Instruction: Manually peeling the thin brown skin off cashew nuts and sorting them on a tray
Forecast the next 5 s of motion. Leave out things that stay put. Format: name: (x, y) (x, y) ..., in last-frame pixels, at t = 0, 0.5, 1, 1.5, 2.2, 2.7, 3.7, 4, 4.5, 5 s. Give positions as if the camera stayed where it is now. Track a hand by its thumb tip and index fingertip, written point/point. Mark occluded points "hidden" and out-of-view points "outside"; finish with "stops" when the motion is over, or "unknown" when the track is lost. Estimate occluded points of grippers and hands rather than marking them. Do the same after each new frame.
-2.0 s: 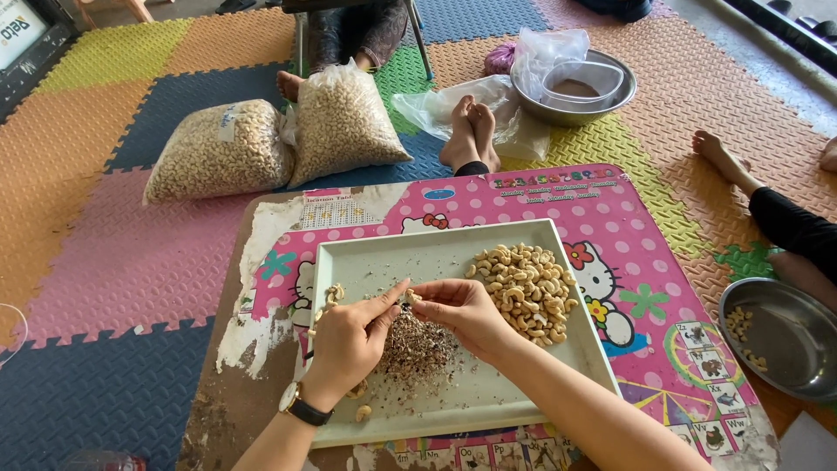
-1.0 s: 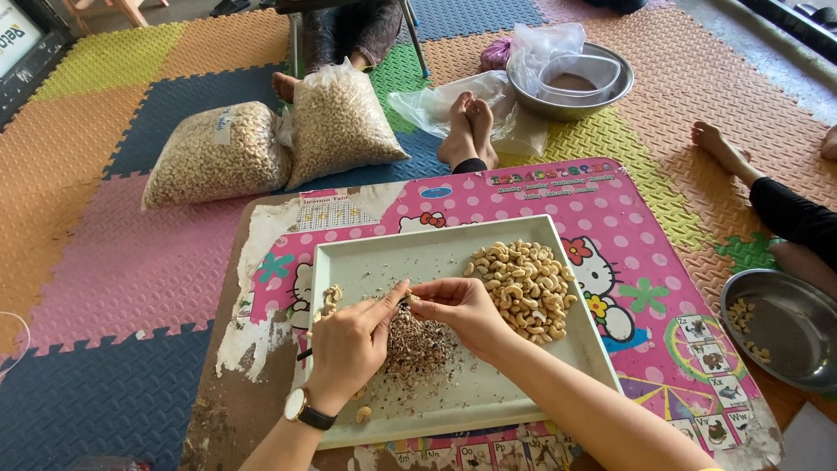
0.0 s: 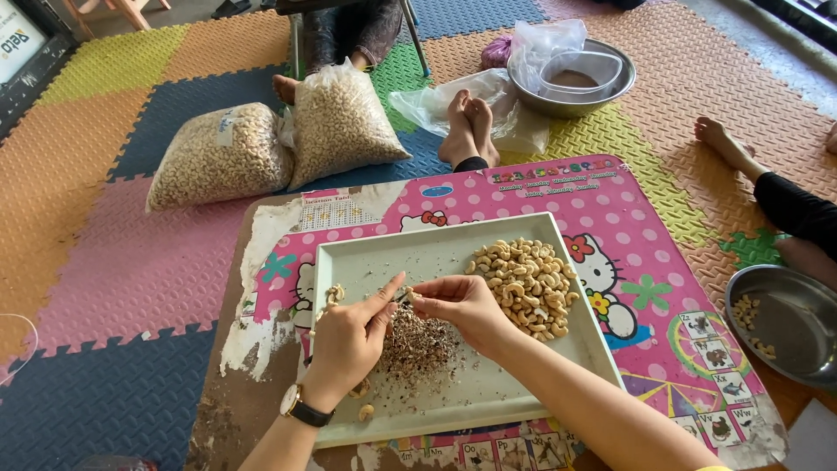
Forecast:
small black-handled peeling knife: (391, 304) (390, 306) (384, 305) (384, 306) (373, 305) (392, 305) (388, 298) (391, 297) (321, 282) (329, 283)
left hand: (390, 307)/(402, 272) (386, 307)/(406, 278) (380, 304)/(405, 276) (379, 308)/(407, 276) (375, 303)/(404, 281) (391, 309)/(410, 282) (390, 302)/(395, 263) (388, 302)/(396, 265) (339, 277)/(341, 250) (343, 277)/(337, 263)
right hand: (420, 304)/(413, 292) (424, 300)/(417, 289) (423, 300)/(418, 291) (421, 303)/(413, 291) (422, 300)/(413, 296) (428, 295)/(416, 294) (422, 303)/(416, 290) (423, 304)/(417, 288) (464, 274)/(452, 263) (456, 288)/(444, 277)

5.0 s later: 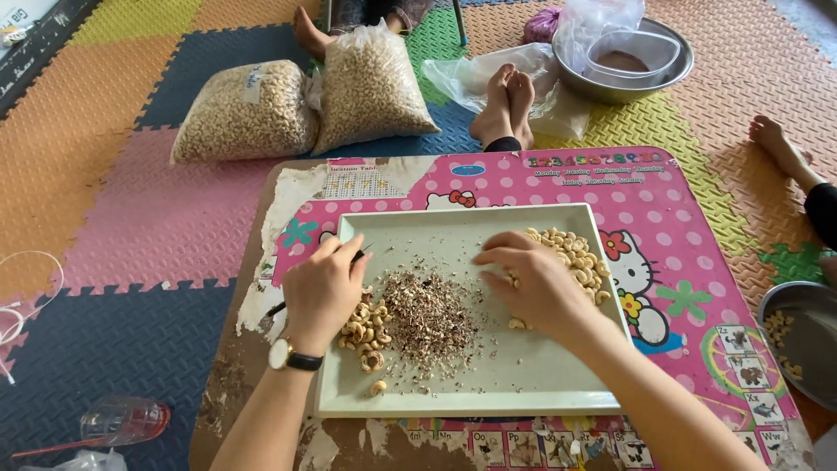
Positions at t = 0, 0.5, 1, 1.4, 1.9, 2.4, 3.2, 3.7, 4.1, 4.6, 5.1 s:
small black-handled peeling knife: (353, 259) (331, 231) (350, 270) (408, 306) (409, 309) (410, 312) (411, 310) (407, 309) (413, 311) stops
left hand: (368, 253)/(362, 239) (377, 209)/(379, 185) (376, 247)/(388, 234) (416, 314)/(435, 282) (420, 312)/(441, 282) (421, 311)/(446, 280) (416, 310)/(446, 279) (414, 308)/(444, 280) (415, 311)/(448, 283) stops
right hand: (484, 275)/(472, 263) (356, 273)/(348, 272) (381, 285)/(377, 275) (452, 294)/(441, 289) (456, 289)/(446, 284) (456, 296)/(444, 287) (454, 296)/(448, 290) (454, 296)/(444, 289) (453, 296)/(441, 291) stops

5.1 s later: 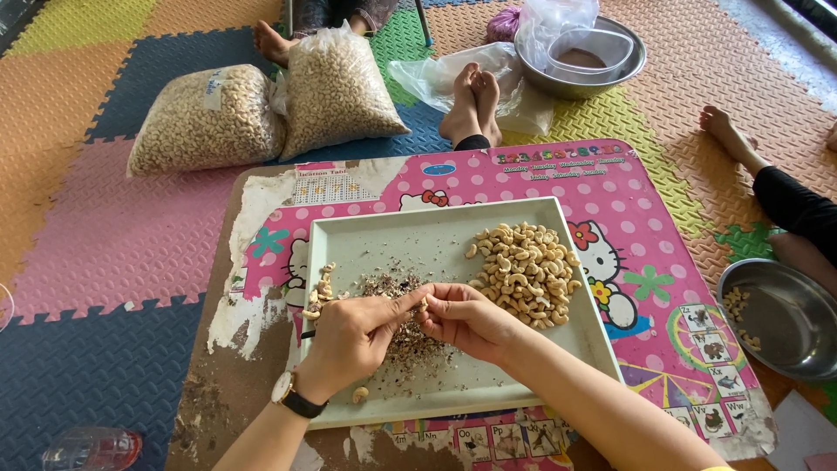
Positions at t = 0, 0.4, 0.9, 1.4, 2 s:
left hand: (400, 314)/(427, 290) (400, 319)/(429, 293) (394, 311)/(425, 288) (401, 312)/(419, 272) (400, 305)/(416, 267)

